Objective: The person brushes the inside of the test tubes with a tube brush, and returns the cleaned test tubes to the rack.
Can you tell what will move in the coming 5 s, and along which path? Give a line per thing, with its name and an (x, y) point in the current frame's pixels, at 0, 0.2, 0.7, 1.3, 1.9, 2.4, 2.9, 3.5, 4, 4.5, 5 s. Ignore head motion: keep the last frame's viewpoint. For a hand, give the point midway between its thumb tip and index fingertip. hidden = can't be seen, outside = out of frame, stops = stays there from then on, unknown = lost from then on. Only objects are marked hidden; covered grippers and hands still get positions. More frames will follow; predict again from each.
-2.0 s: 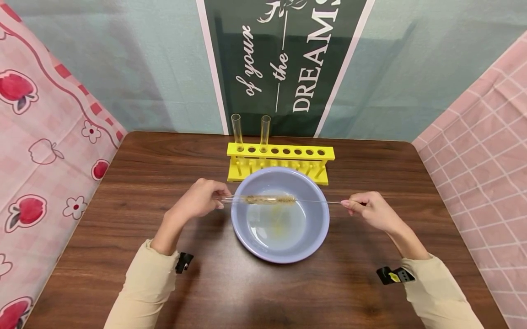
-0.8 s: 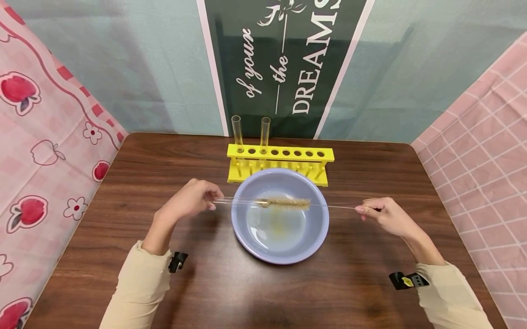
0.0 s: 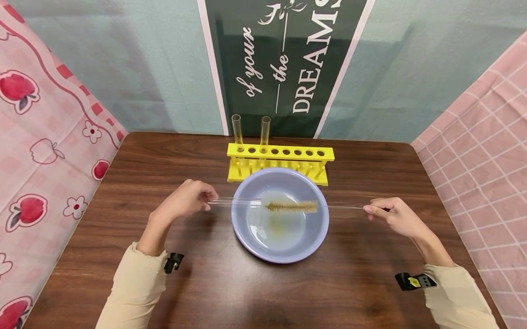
clear glass test tube: (218, 202) (217, 202) (221, 204) (222, 201) (223, 201) (225, 201) (229, 199) (231, 195) (238, 194) (249, 194) (253, 196)
wire tube brush with tan bristles: (321, 207) (321, 205) (319, 208) (320, 203) (320, 204) (318, 204) (308, 202) (298, 198) (292, 197) (280, 197) (274, 199)
left hand: (214, 206) (214, 205) (217, 206) (218, 205) (219, 205) (221, 205) (223, 202) (225, 197) (234, 194) (244, 195) (251, 197)
right hand: (378, 216) (377, 214) (372, 216) (372, 213) (374, 215) (371, 215) (362, 213) (349, 211) (345, 209) (332, 210) (324, 212)

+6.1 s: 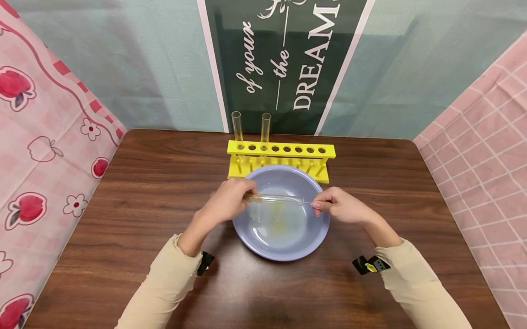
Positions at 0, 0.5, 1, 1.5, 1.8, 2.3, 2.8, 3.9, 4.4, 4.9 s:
clear glass test tube: (258, 197) (256, 198) (251, 197) (252, 197) (252, 197) (253, 197) (255, 197) (246, 196) (241, 198) (238, 197)
wire tube brush with tan bristles: (270, 199) (268, 200) (265, 198) (269, 197) (269, 198) (267, 198) (269, 198) (282, 197) stops
left hand: (253, 199) (252, 202) (249, 204) (251, 204) (252, 203) (252, 203) (250, 200) (239, 199) (239, 203) (234, 203)
right hand: (321, 213) (321, 211) (319, 202) (325, 202) (323, 208) (321, 209) (324, 207) (336, 208) stops

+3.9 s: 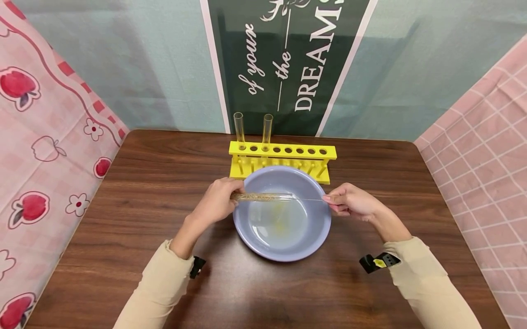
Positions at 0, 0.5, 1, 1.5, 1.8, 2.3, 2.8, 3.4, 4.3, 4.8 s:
clear glass test tube: (248, 196) (243, 198) (239, 198) (237, 195) (235, 195) (217, 199) (201, 196) (204, 198) (216, 198) (218, 200)
wire tube brush with tan bristles: (283, 197) (283, 199) (284, 199) (288, 199) (291, 199) (301, 198) (324, 197) (324, 198) (316, 198) (312, 201)
left hand: (241, 200) (241, 203) (235, 203) (232, 199) (230, 199) (217, 202) (195, 203) (198, 205) (210, 203) (213, 204)
right hand: (337, 208) (337, 209) (338, 209) (346, 210) (349, 210) (358, 209) (378, 207) (380, 211) (372, 209) (366, 212)

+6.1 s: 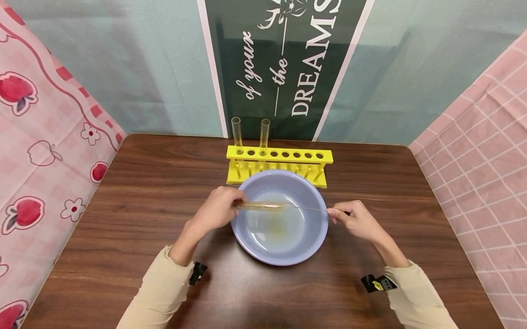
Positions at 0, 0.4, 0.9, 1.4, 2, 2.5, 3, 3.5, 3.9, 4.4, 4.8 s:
clear glass test tube: (244, 206) (252, 208) (261, 207) (264, 204) (263, 201) (262, 204) (255, 205) (240, 201) (194, 197) (206, 200) (215, 191)
wire tube brush with tan bristles: (288, 208) (286, 209) (284, 208) (283, 205) (282, 203) (284, 205) (279, 207) (288, 203) (342, 202) (332, 205) (322, 207)
left hand: (242, 208) (250, 209) (258, 207) (256, 205) (254, 206) (251, 205) (249, 207) (235, 208) (188, 202) (200, 205) (215, 195)
right hand: (339, 219) (334, 221) (333, 216) (336, 215) (338, 211) (337, 215) (333, 216) (350, 213) (400, 219) (389, 222) (378, 221)

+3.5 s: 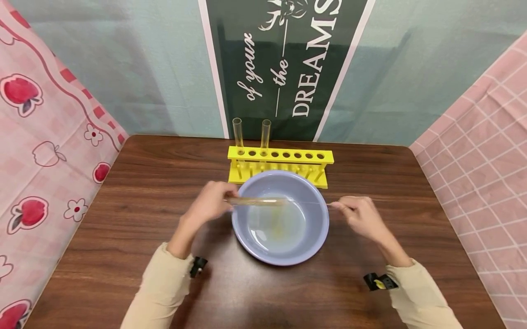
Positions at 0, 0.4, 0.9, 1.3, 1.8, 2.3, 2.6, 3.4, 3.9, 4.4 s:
clear glass test tube: (241, 201) (196, 197) (208, 200) (217, 191) (235, 165) (261, 141) (274, 136) (293, 126) (293, 130) hidden
wire tube brush with tan bristles: (289, 203) (343, 202) (333, 206) (323, 208) (315, 209) (308, 208) (305, 209) (301, 212) (300, 213) hidden
left hand: (236, 208) (189, 202) (201, 205) (216, 195) (231, 177) (260, 157) (275, 152) (296, 139) (296, 140) unknown
right hand: (351, 213) (401, 219) (390, 223) (379, 221) (369, 218) (360, 218) (356, 218) (351, 219) (349, 220) unknown

